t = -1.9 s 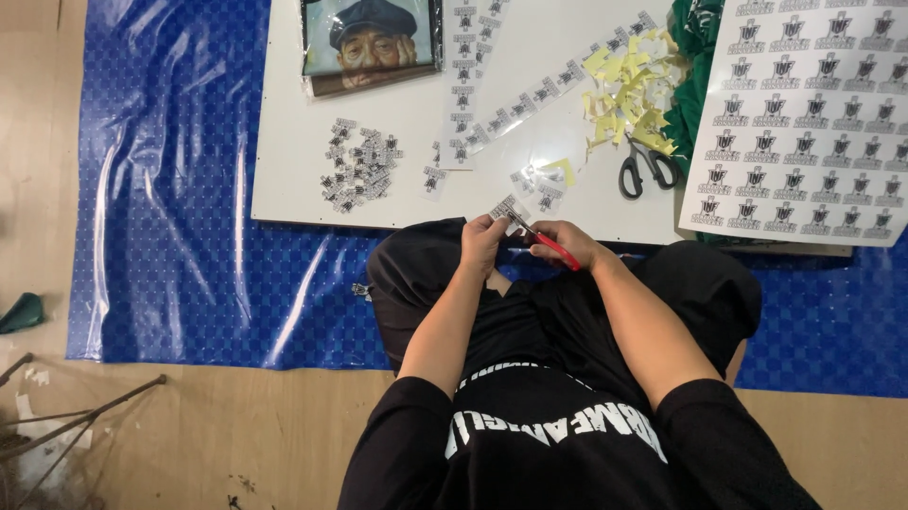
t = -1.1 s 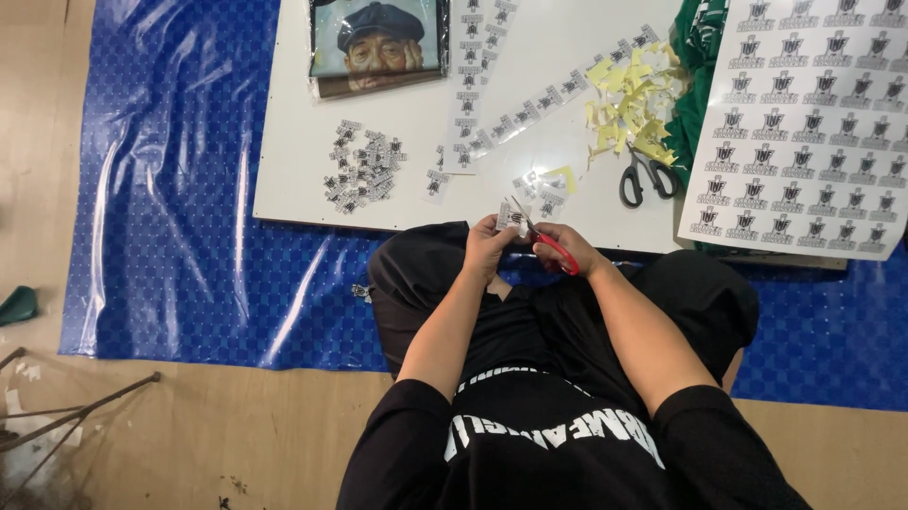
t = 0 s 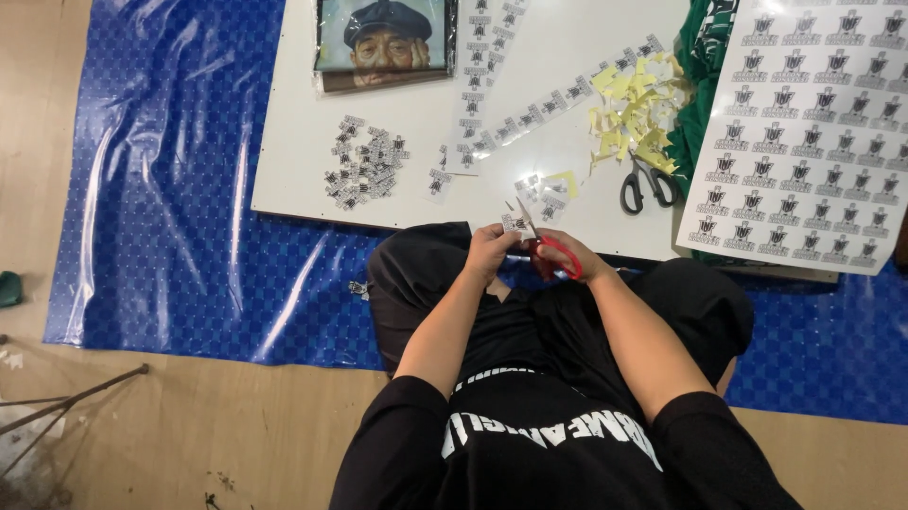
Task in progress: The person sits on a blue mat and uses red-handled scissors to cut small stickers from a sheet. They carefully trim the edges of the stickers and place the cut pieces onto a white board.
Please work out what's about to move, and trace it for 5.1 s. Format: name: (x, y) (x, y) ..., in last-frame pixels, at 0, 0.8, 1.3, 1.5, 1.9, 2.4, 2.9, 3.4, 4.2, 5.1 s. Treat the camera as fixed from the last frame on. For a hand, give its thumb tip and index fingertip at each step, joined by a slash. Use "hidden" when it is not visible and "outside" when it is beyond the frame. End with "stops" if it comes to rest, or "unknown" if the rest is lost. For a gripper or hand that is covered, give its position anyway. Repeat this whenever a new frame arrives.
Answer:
left hand: (521, 233)/(518, 234) (517, 229)/(515, 228) (522, 224)/(520, 230) (520, 224)/(519, 232) (521, 223)/(519, 231) (521, 223)/(519, 232) (521, 223)/(520, 233) (520, 222)/(518, 231) (505, 212)/(506, 213) (509, 224)/(504, 219)

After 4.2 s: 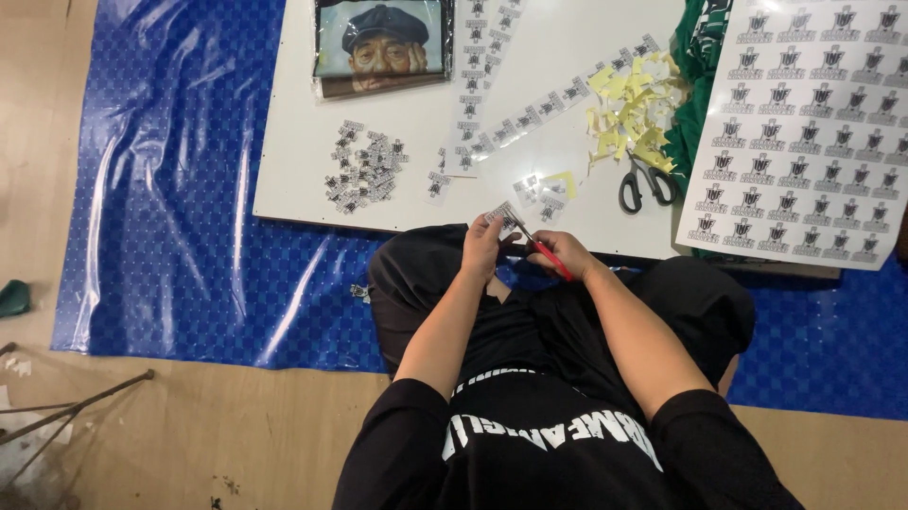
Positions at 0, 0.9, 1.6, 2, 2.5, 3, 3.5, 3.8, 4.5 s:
left hand: (503, 214)/(505, 215) (507, 225)/(503, 221) (506, 226)/(503, 232) (507, 226)/(505, 233) (508, 228)/(507, 232) (507, 228)/(504, 233) stops

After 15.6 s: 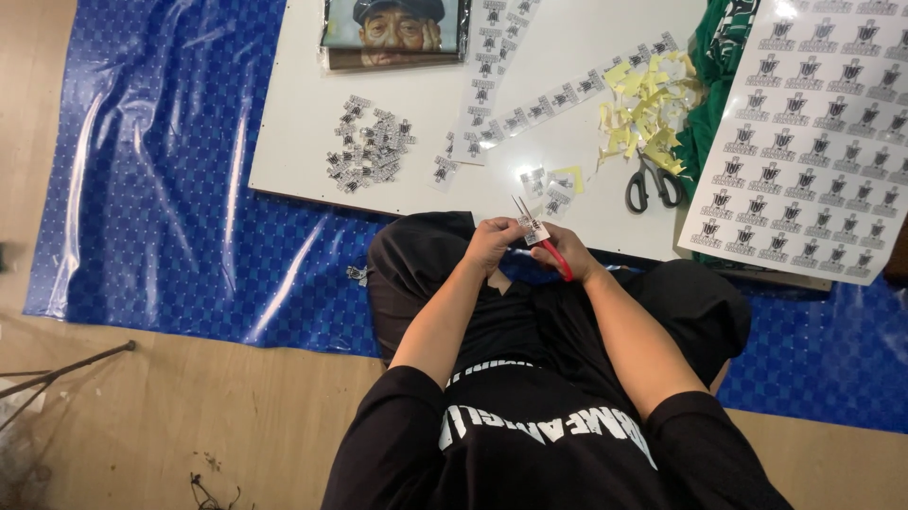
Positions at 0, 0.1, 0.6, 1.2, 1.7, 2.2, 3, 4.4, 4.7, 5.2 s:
right hand: (522, 250)/(526, 239) (524, 255)/(529, 245) (526, 254)/(532, 246) (528, 256)/(533, 249) (529, 255)/(531, 243) (531, 255)/(531, 241) (533, 256)/(535, 244) (532, 263)/(536, 249) (542, 264)/(530, 242) (551, 264)/(534, 248)

